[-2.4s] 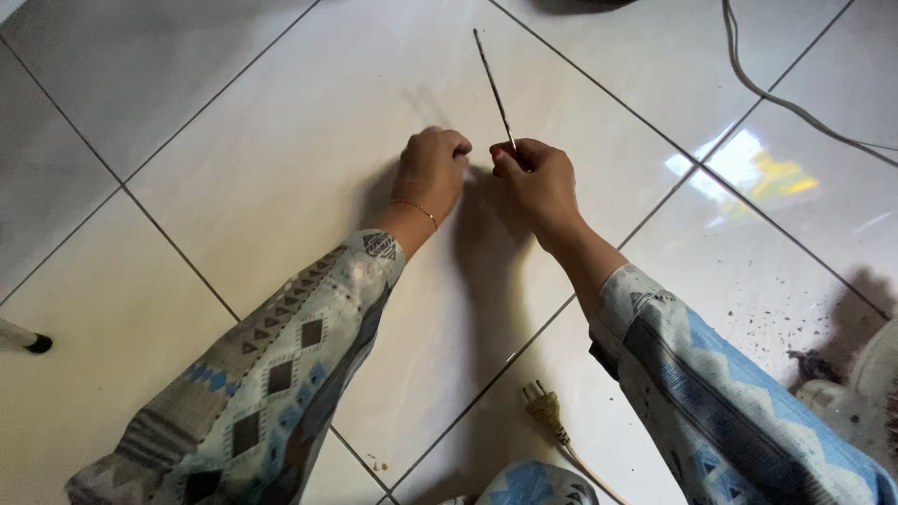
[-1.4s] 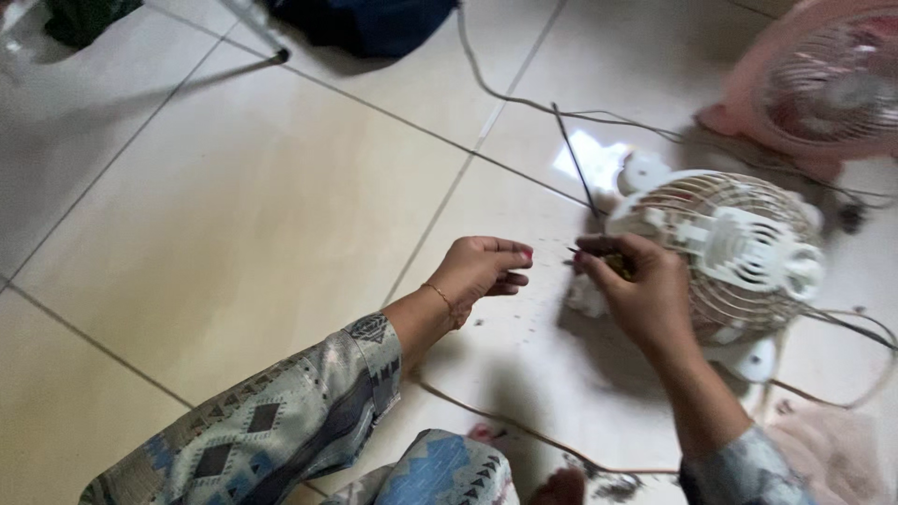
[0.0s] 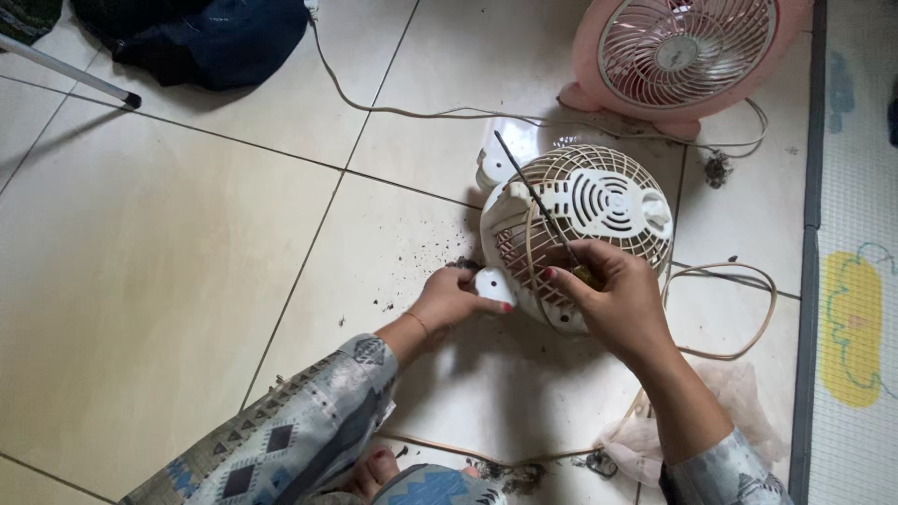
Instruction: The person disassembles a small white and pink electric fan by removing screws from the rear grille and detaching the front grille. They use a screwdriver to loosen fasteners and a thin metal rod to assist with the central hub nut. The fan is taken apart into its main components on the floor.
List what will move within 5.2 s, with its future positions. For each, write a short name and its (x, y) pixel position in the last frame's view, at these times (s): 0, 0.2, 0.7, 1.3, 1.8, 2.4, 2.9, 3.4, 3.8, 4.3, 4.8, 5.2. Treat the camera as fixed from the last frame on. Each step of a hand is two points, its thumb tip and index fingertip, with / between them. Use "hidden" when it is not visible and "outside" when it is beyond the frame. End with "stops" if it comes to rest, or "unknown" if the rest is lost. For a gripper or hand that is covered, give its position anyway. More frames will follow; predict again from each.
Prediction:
long screwdriver with yellow handle: (547, 215) (541, 219) (481, 272) (475, 282) (479, 290) (626, 182) (626, 207) (531, 247) (540, 279) (543, 299) (545, 318) (589, 339)
white and pink electric fan: (575, 236) (576, 235) (581, 240) (584, 238) (579, 239) (573, 245) (575, 247) (589, 245) stops
left hand: (503, 307)/(494, 285) (496, 303)/(498, 294) (511, 318)/(507, 306) (510, 323)/(508, 306) (505, 341)/(507, 328) (475, 194)/(464, 179) (501, 288)/(490, 263) (504, 260)/(511, 277) (540, 298)/(550, 304) (559, 309)/(570, 312) (561, 324)/(569, 323) (558, 325)/(564, 334)
right hand: (554, 275)/(552, 258) (552, 284)/(547, 266) (521, 298)/(518, 284) (517, 302)/(514, 295) (523, 314)/(518, 309) (609, 250)/(612, 235) (626, 270)/(626, 255) (561, 309)/(560, 288) (577, 323)/(580, 306) (596, 338)/(594, 322) (597, 348)/(597, 336) (603, 353)/(607, 340)

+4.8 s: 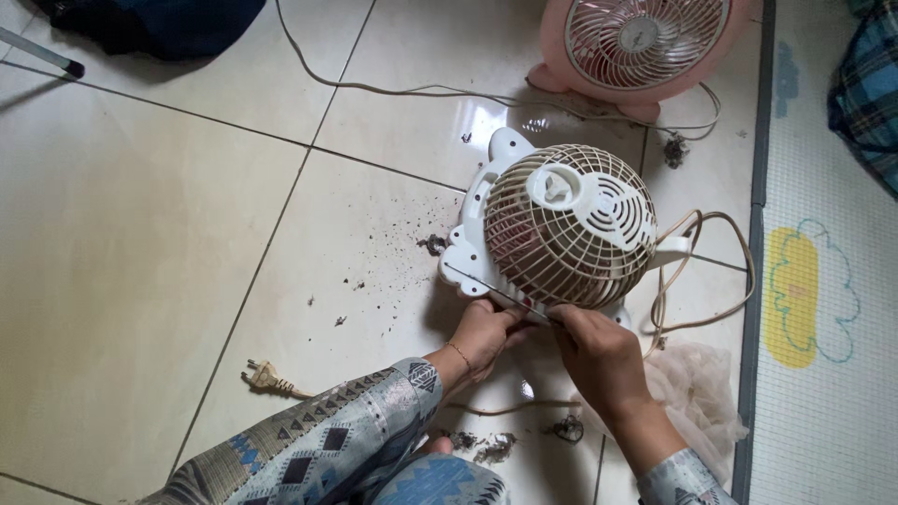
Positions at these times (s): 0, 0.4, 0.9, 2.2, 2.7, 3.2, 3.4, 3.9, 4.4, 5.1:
long screwdriver with yellow handle: (508, 297) (548, 317) (648, 352) (634, 338) (634, 333) (630, 322) (629, 323) (628, 324) (629, 323) (625, 357)
right hand: (556, 324)/(556, 313) (561, 329)/(565, 317) (687, 385)/(680, 363) (674, 360)/(662, 337) (690, 356)/(669, 335) (703, 348)/(676, 326) (695, 336)/(695, 325) (672, 338)/(694, 329) (668, 344)/(675, 324) (686, 393)/(714, 402)

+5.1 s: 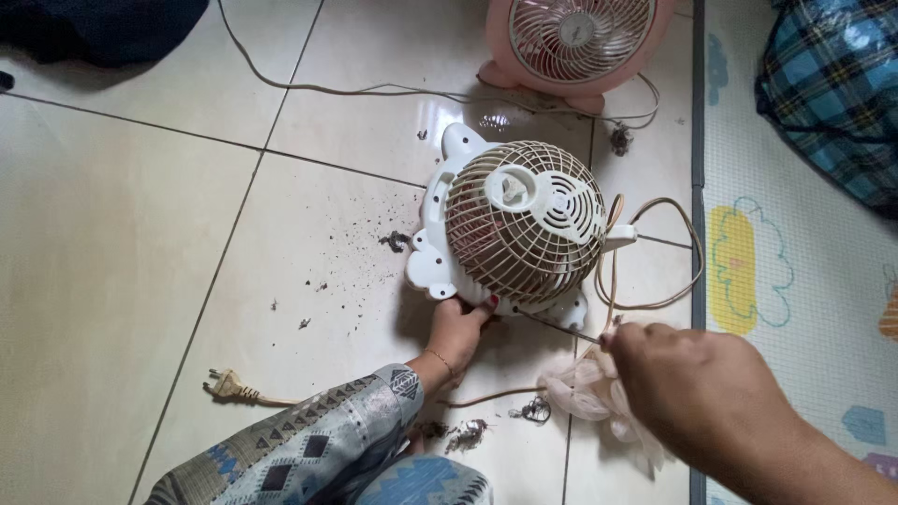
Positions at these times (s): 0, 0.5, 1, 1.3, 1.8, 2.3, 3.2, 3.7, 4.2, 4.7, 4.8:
long screwdriver with yellow handle: (582, 337) (585, 343) (580, 345) (581, 349) (589, 347) (577, 342) (569, 347) (588, 344) (641, 206) (629, 240) (626, 237)
white and pink electric fan: (516, 226) (517, 226) (514, 229) (515, 228) (515, 228) (515, 231) (513, 234) (514, 228) (503, 207) (538, 203) (537, 204)
left hand: (493, 297)/(494, 295) (494, 299)/(495, 298) (495, 301)/(493, 295) (500, 302)/(493, 293) (501, 298)/(497, 295) (501, 306)/(498, 301) (503, 306)/(496, 300) (499, 303)/(495, 297) (476, 267)/(463, 255) (469, 285)/(453, 217) (468, 297)/(450, 223)
right hand: (636, 366)/(661, 373) (635, 384)/(647, 382) (643, 396)/(623, 356) (621, 394)/(630, 394) (609, 379)/(613, 342) (628, 370)/(611, 357) (612, 384)/(593, 364) (608, 358)/(610, 370) (609, 270)/(618, 254) (599, 252)/(583, 273) (598, 247)/(586, 277)

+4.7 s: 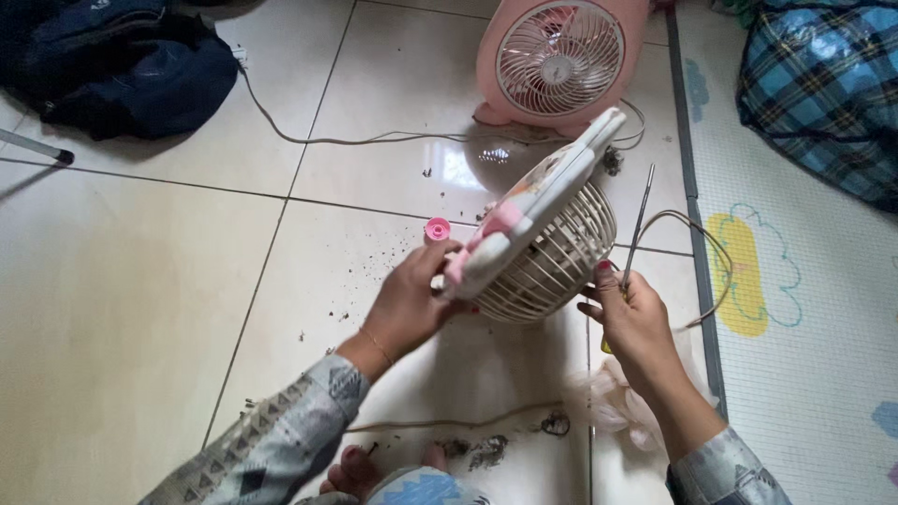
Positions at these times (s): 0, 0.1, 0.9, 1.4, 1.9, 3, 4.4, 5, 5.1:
long screwdriver with yellow handle: (631, 252) (628, 250) (576, 182) (504, 198) (453, 209) (500, 274) (618, 133) (610, 145) (610, 146)
white and pink electric fan: (540, 224) (539, 225) (556, 238) (574, 230) (574, 230) (574, 230) (558, 237) (561, 244) (562, 244)
small round pink hub cap: (438, 229) (438, 229) (438, 229) (438, 229) (440, 230) (466, 321) (514, 268) stops
left hand: (479, 306)/(460, 244) (479, 317)/(458, 249) (480, 312)/(489, 288) (449, 266)/(447, 243) (433, 244)/(436, 233) (463, 318)/(465, 303) (516, 271)/(506, 257) (510, 266)/(507, 251) (509, 264)/(507, 252)
right hand: (603, 266)/(591, 287) (601, 261)/(595, 291) (618, 267)/(608, 232) (531, 280)/(535, 276) (462, 264)/(465, 256) (476, 321)/(495, 331) (584, 223)/(631, 233) (578, 238)/(624, 245) (578, 239)/(626, 246)

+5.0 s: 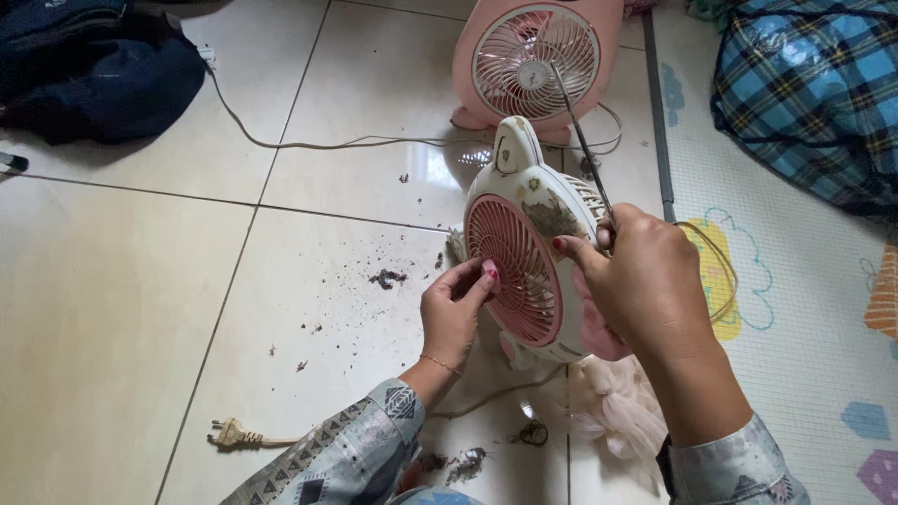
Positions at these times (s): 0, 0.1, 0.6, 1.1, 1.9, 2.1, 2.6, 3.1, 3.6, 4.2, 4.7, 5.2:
left hand: (489, 275)/(486, 259) (488, 272)/(487, 260) (496, 277)/(488, 258) (498, 287)/(486, 257) (494, 279)/(489, 279) (480, 272)/(488, 276) (495, 290)/(487, 260) (498, 281)/(492, 259) (499, 288)/(490, 257) (496, 289)/(494, 257) (499, 283)/(495, 259) (496, 296)/(492, 258)

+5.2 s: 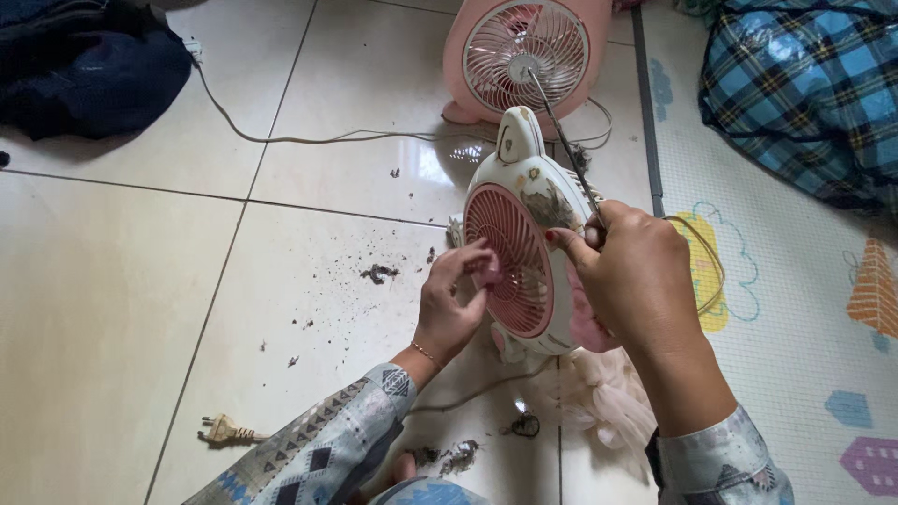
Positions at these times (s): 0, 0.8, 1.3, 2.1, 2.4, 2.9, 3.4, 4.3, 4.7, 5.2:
left hand: (490, 291)/(486, 253) (479, 266)/(482, 253) (492, 275)/(481, 242) (485, 276)/(489, 262) (482, 271)/(482, 259) (486, 274)/(475, 246) (493, 277)/(478, 259) (489, 283)/(484, 255) (489, 283)/(487, 251) (494, 275)/(497, 246)

